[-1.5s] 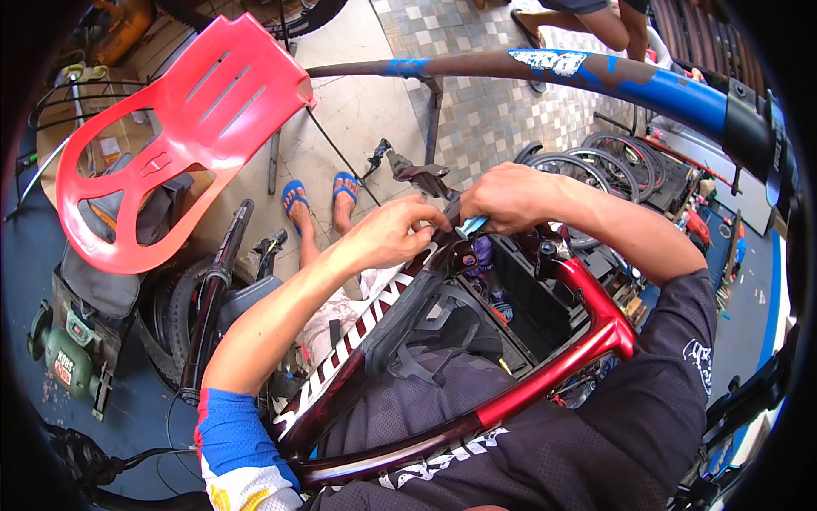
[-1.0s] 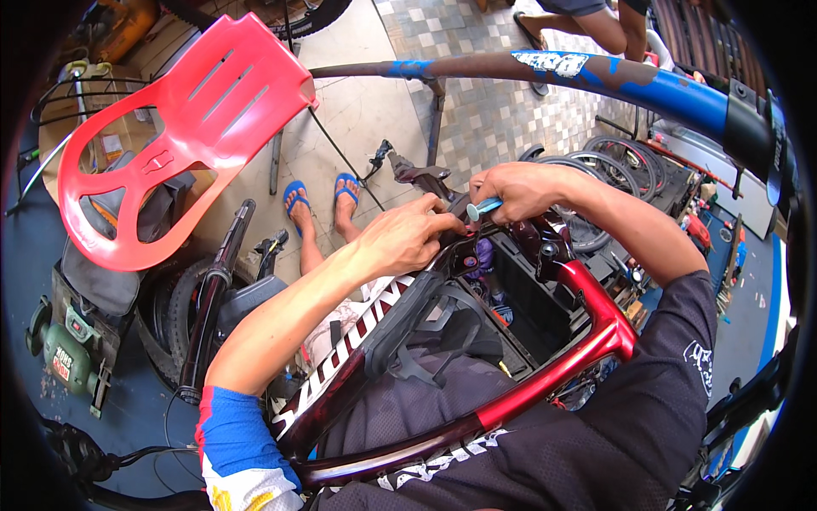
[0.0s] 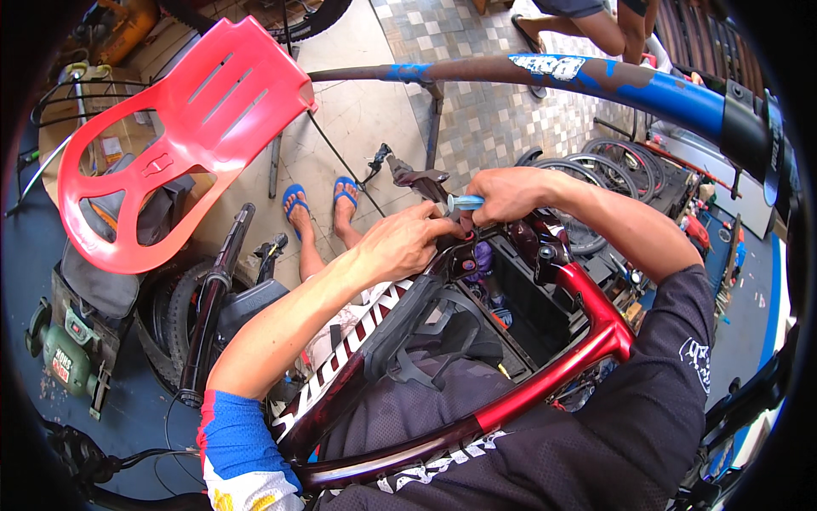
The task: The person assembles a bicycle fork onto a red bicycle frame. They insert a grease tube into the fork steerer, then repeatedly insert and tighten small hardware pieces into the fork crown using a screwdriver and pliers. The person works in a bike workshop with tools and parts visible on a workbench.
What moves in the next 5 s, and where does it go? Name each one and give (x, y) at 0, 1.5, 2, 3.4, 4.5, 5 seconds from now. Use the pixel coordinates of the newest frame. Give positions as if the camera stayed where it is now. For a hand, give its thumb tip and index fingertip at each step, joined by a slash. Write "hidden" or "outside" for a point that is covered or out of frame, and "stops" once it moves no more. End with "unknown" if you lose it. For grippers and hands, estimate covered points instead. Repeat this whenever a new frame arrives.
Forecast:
blue grease syringe: (465, 202) (462, 224) (460, 221) (468, 209) (463, 211) (470, 217)
left hand: (427, 246)/(459, 234) (417, 248)/(448, 237) (407, 228)/(434, 217) (389, 207)/(414, 202) (390, 195)/(411, 190) (392, 186)/(415, 182)

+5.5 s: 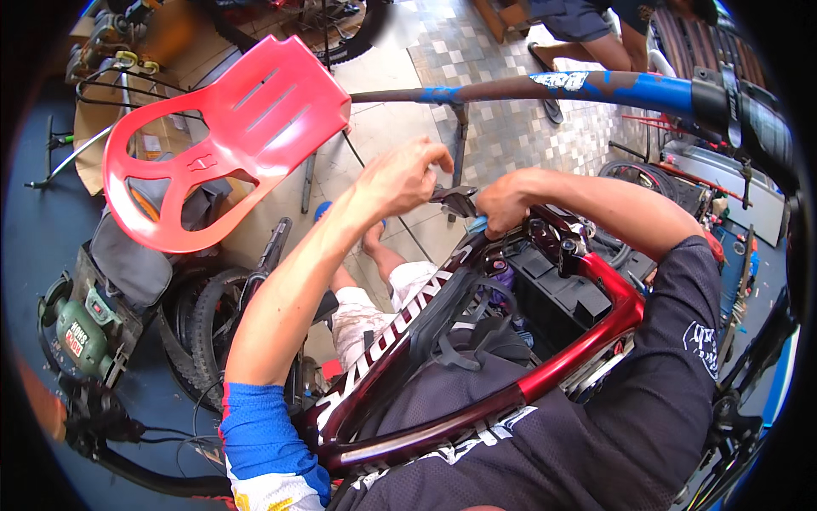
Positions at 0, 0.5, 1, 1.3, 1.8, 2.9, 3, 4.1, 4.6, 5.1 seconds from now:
blue grease syringe: (477, 225) (500, 48) (508, 444) (544, 397) (523, 393) (468, 387) (469, 387) (538, 323) (552, 323) (504, 303)
black forked bicycle swingarm: (456, 201) (456, 201) (456, 201) (456, 201) (456, 201) (478, 286) (478, 288) (453, 293) (470, 304) (489, 321)
left hand: (423, 169)/(442, 165) outside (777, 313)/(678, 261) (556, 477)/(554, 443) (462, 272)/(451, 258) (470, 280)/(464, 284) (470, 283)/(463, 287) (435, 297)/(429, 297) (440, 313)/(439, 309) (454, 320)/(448, 316)
right hand: (497, 234)/(511, 225) (392, 80)/(394, 76) (516, 446)/(540, 419) (540, 403)/(553, 386) (528, 381)/(529, 374) (468, 385)/(468, 380) (468, 386)/(469, 381) (551, 324)/(538, 316) (556, 336)/(555, 322) (509, 299)/(505, 293)

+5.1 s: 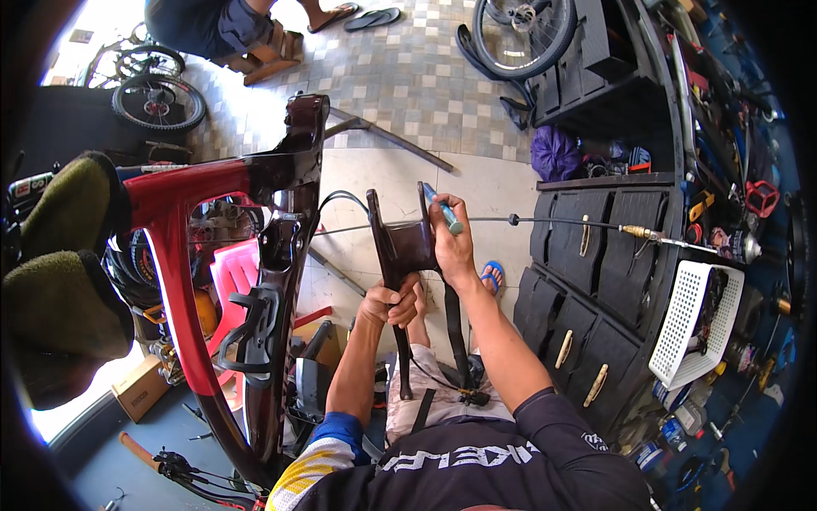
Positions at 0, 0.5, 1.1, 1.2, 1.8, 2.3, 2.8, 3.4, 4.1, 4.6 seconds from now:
blue grease syringe: (444, 211) (445, 209) (442, 209) (432, 219) (410, 228) (413, 224) (418, 222) stops
black forked bicycle swingarm: (411, 262) (403, 264) (413, 284) (415, 286) (415, 282) (416, 279) stops
left hand: (395, 295)/(401, 292) (412, 269)/(407, 265) (425, 272)/(419, 270) (425, 273)/(419, 270) (424, 277)/(417, 275) (419, 284)/(416, 280) stops
right hand: (435, 205)/(436, 202) (425, 215)/(438, 201) (483, 209)/(456, 206) (471, 211)/(449, 213) (445, 209)/(426, 219) (446, 208)/(427, 218) (449, 209)/(432, 219) (446, 204)/(427, 212) stops

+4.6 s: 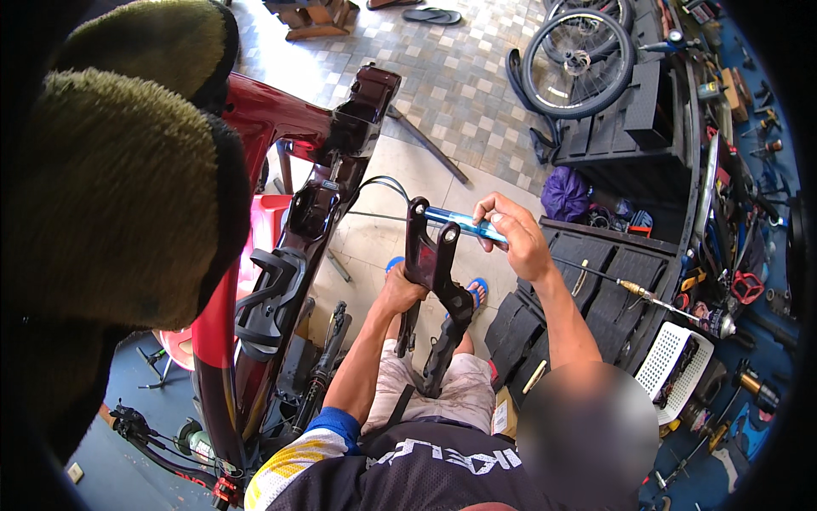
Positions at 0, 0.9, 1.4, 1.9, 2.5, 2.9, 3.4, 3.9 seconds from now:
blue grease syringe: (466, 224) (465, 222) (636, 314) (609, 454) (597, 420) (599, 428) stops
black forked bicycle swingarm: (439, 281) (435, 279) (421, 284) (420, 266) (415, 257) (419, 262) stops
left hand: (428, 286)/(427, 283) (426, 286)/(426, 282) (415, 273)/(417, 260) (413, 254)/(420, 245) (407, 243)/(415, 241) (411, 247)/(416, 245) (409, 255)/(414, 247) (411, 255)/(417, 250)
right hand: (497, 219)/(480, 224) (500, 219)/(481, 221) (610, 354)/(629, 338) (593, 456)/(599, 461) (584, 423)/(595, 428) (626, 441)/(632, 442) (646, 381)/(652, 380) (649, 377)/(655, 375)

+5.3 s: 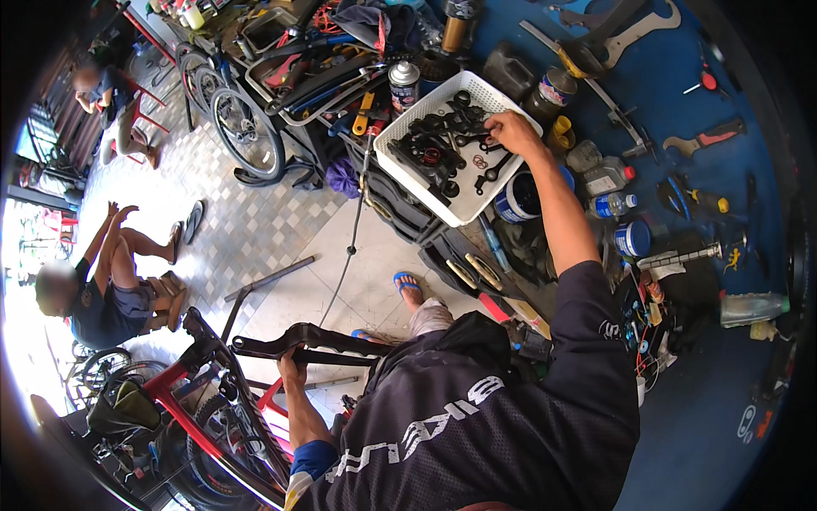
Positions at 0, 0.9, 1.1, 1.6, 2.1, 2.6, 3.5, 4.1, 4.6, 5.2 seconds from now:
small red spacer ring: (486, 126) (421, 185) (316, 265) (245, 342) stops
left hand: (292, 344)/(291, 342) (298, 346)/(295, 340) (304, 346)/(301, 340) (313, 347)/(307, 342) stops
right hand: (487, 136)/(483, 129) (424, 189)/(416, 178) (324, 263)/(316, 260) (245, 339)/(244, 334) (247, 346)/(248, 341) (247, 346)/(243, 342) (245, 346)/(240, 344) (251, 347)/(239, 340) stops

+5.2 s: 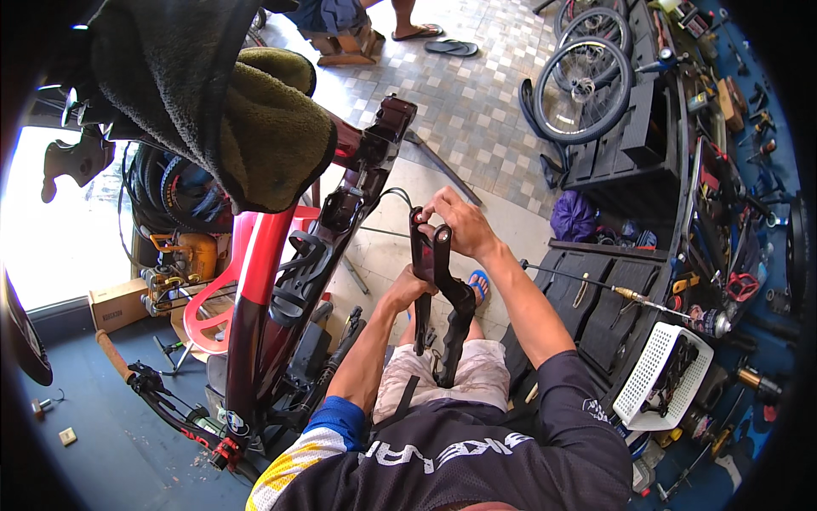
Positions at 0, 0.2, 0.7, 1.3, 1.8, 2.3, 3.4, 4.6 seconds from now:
black forked bicycle swingarm: (444, 282) (445, 283) (445, 283) (427, 282) (424, 267) (423, 267) (421, 263) (432, 296)
small metal washer ring: hidden hidden hidden hidden (655, 396) (655, 396) (648, 388) (514, 249)
left hand: (436, 290)/(437, 280) (436, 289)/(437, 279) (436, 290)/(438, 279) (417, 281)/(426, 269) (407, 264)/(415, 257) (408, 262)/(415, 257) (406, 261)/(412, 256) (427, 289)/(429, 282)
right hand: (424, 229)/(428, 214) (424, 228)/(428, 204) (424, 229)/(422, 200) (511, 225)/(519, 218) (667, 401)/(668, 403) (653, 398)/(658, 390) (647, 387)/(649, 390) (516, 250)/(520, 245)

